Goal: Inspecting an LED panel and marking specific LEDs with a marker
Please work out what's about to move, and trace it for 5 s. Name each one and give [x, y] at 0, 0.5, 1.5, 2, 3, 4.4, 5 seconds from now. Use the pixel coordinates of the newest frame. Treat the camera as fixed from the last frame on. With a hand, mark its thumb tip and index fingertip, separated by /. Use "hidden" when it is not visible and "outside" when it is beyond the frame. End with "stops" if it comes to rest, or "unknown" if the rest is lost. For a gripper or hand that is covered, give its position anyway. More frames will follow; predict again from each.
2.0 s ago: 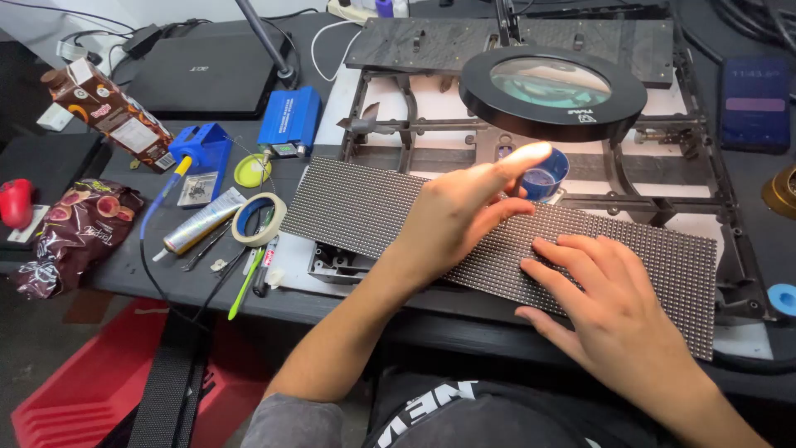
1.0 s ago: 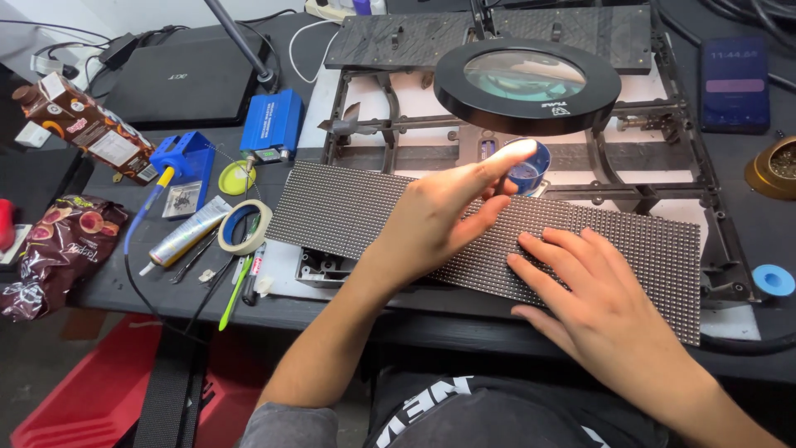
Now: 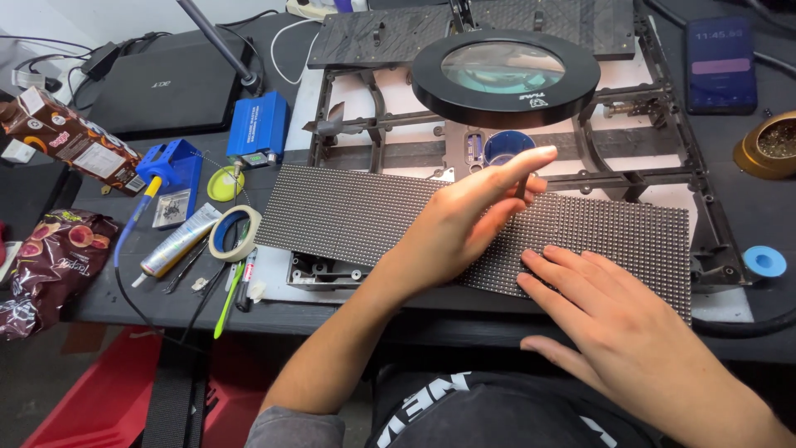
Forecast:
black LED panel: [473, 241] [475, 236] [481, 240] [483, 240] [488, 237] [501, 235] [500, 239]
thin black tool with pink cap: [521, 188] [525, 187] [529, 189] [531, 193] [533, 195] [566, 196] [592, 199]
left hand: [516, 203]/[544, 157] [524, 203]/[551, 145] [535, 205]/[546, 159] [541, 222]/[558, 145] [541, 210]/[555, 155] [559, 220]/[579, 163] [577, 215]/[629, 163]
right hand: [527, 345]/[525, 281] [523, 333]/[525, 279] [520, 332]/[529, 279] [524, 333]/[530, 279] [524, 336]/[535, 281] [524, 341]/[541, 276] [525, 345]/[537, 272]

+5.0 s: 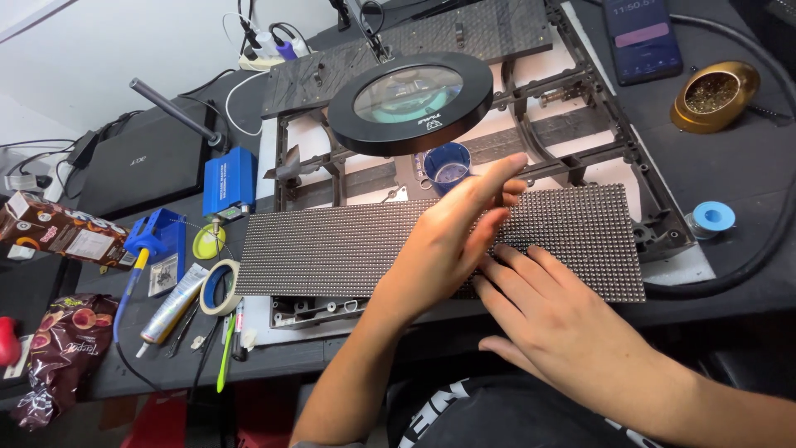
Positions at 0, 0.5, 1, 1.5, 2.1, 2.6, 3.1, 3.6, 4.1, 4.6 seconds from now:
black LED panel: [438, 249] [438, 247] [437, 247] [438, 246] [437, 247] [438, 246] [436, 246] [423, 249] [423, 248] [414, 248]
thin black tool with pink cap: [499, 199] [498, 205] [482, 194] [492, 199] [488, 203] [494, 205] [459, 208] [414, 225] [414, 205] [416, 191]
left hand: [494, 215]/[518, 161] [501, 210]/[523, 168] [495, 204]/[490, 158] [500, 212]/[505, 160] [503, 217]/[494, 163] [502, 215]/[506, 168] [445, 213]/[461, 171] [419, 233]/[419, 226] [415, 214]/[397, 217] [417, 196]/[425, 185]
right hand: [482, 345]/[475, 274] [482, 338]/[480, 278] [483, 337]/[482, 280] [480, 336]/[478, 273] [482, 338]/[479, 274] [482, 336]/[480, 278] [477, 333]/[478, 279] [502, 232]/[502, 209] [495, 235]/[496, 221] [483, 230]/[496, 223]

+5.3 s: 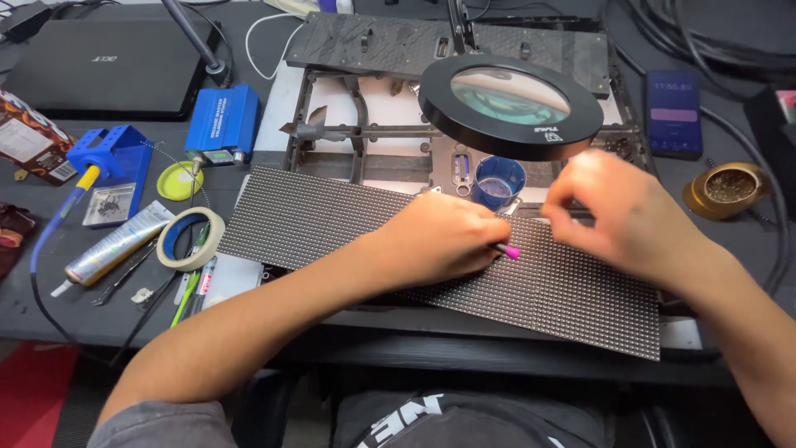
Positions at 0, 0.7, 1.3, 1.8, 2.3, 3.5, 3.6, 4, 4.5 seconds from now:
black LED panel: [442, 255] [442, 255] [442, 255] [442, 255] [442, 255] [465, 258] [465, 260] [457, 292] [456, 294]
thin black tool with pink cap: [502, 249] [491, 191] [449, 195] [444, 169] [432, 166] [462, 173] [462, 172] [469, 193] [464, 192]
left hand: [489, 254]/[481, 245] [486, 193]/[490, 170] [491, 192]/[480, 207] [456, 188]/[452, 160] [439, 180]/[430, 148] [469, 189]/[464, 166] [466, 187]/[467, 146] [472, 216]/[485, 157] [469, 213]/[482, 154]
right hand: [548, 212]/[554, 212] [549, 252]/[542, 240] [574, 437]/[543, 412] outside outside [545, 351]/[556, 234] [545, 360]/[560, 240] [526, 401]/[546, 272] [525, 400]/[544, 275]

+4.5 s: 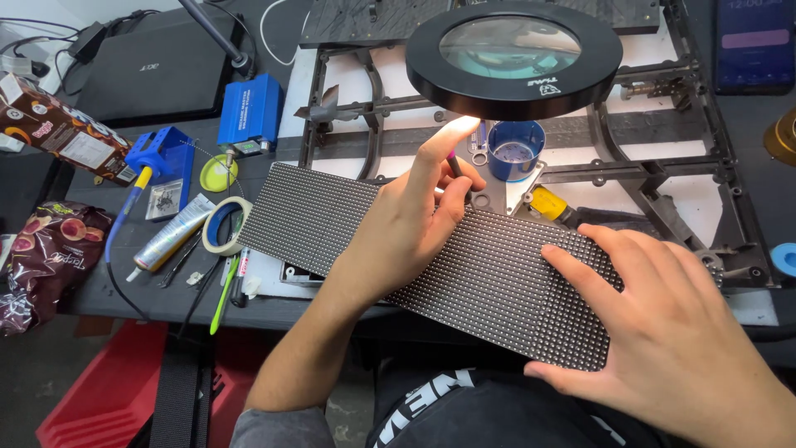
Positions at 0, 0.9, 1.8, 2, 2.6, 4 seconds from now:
left hand: [464, 188]/[468, 124] [465, 190]/[473, 133] [479, 190]/[513, 132] [487, 195]/[498, 132] [485, 198]/[487, 139] [482, 204]/[493, 141]
right hand: [538, 380]/[553, 250] [533, 378]/[549, 251] [528, 380]/[548, 254] [527, 382]/[547, 253] [523, 385]/[542, 259] [513, 388]/[503, 274]

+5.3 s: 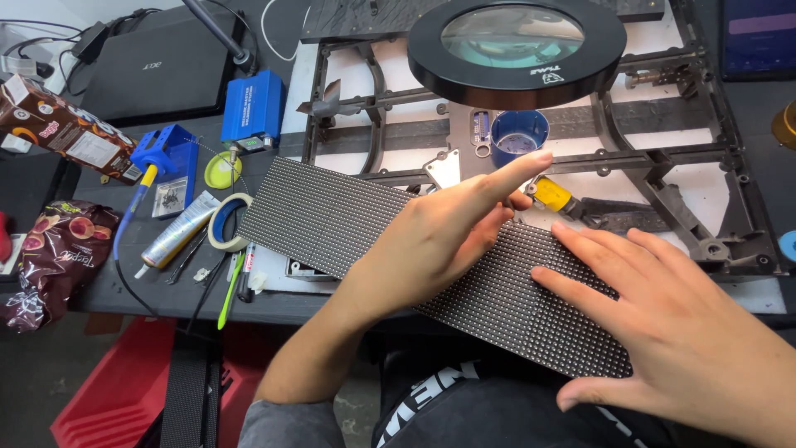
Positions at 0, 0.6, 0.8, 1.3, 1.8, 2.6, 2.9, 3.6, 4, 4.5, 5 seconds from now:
left hand: [503, 216]/[538, 159] [501, 211]/[540, 154] [501, 211]/[540, 154] [504, 214]/[550, 149] [526, 216]/[560, 163] [529, 211]/[545, 153] [525, 218]/[564, 143] [511, 219]/[568, 160] [531, 226]/[569, 155] [510, 214]/[557, 155] [527, 217]/[549, 157]

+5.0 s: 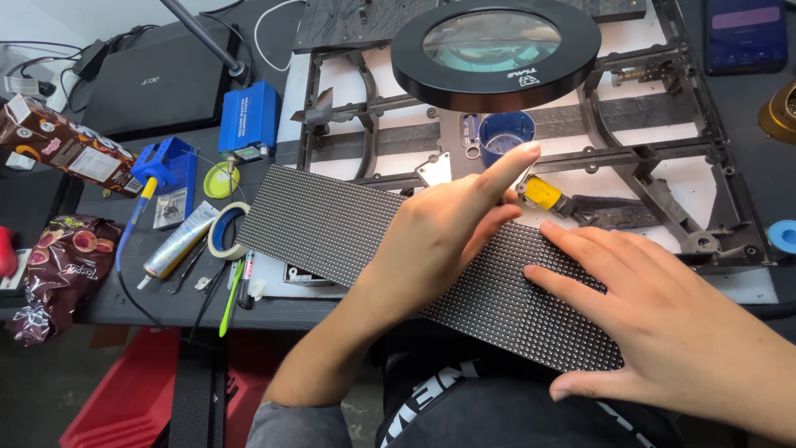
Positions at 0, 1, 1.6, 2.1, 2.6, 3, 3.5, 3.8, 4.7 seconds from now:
black LED panel: [458, 273] [459, 273] [458, 274] [452, 268] [405, 254] [405, 254] [405, 254] [425, 248] [438, 261]
thin black tool with pink cap: hidden [474, 205] [509, 129] [456, 215] [444, 234] [439, 237] [379, 193] [409, 203] [494, 196]
small blue plastic cup: [506, 132] [506, 132] [506, 132] [506, 132] [506, 132] [455, 165] [500, 142] stops
left hand: [511, 214]/[527, 154] [467, 218]/[450, 217] [499, 150]/[485, 135] [449, 230]/[432, 236] [429, 244]/[415, 255] [421, 247]/[412, 255] [383, 207]/[374, 218] [422, 213]/[435, 204] [506, 207]/[508, 146]
right hand: [552, 400]/[532, 273] [556, 405]/[532, 276] [543, 300]/[535, 236] [507, 240]/[501, 219] [462, 234]/[466, 230] [478, 150]/[479, 139] [529, 328]/[506, 251] [541, 384]/[506, 266] [549, 318]/[540, 229]

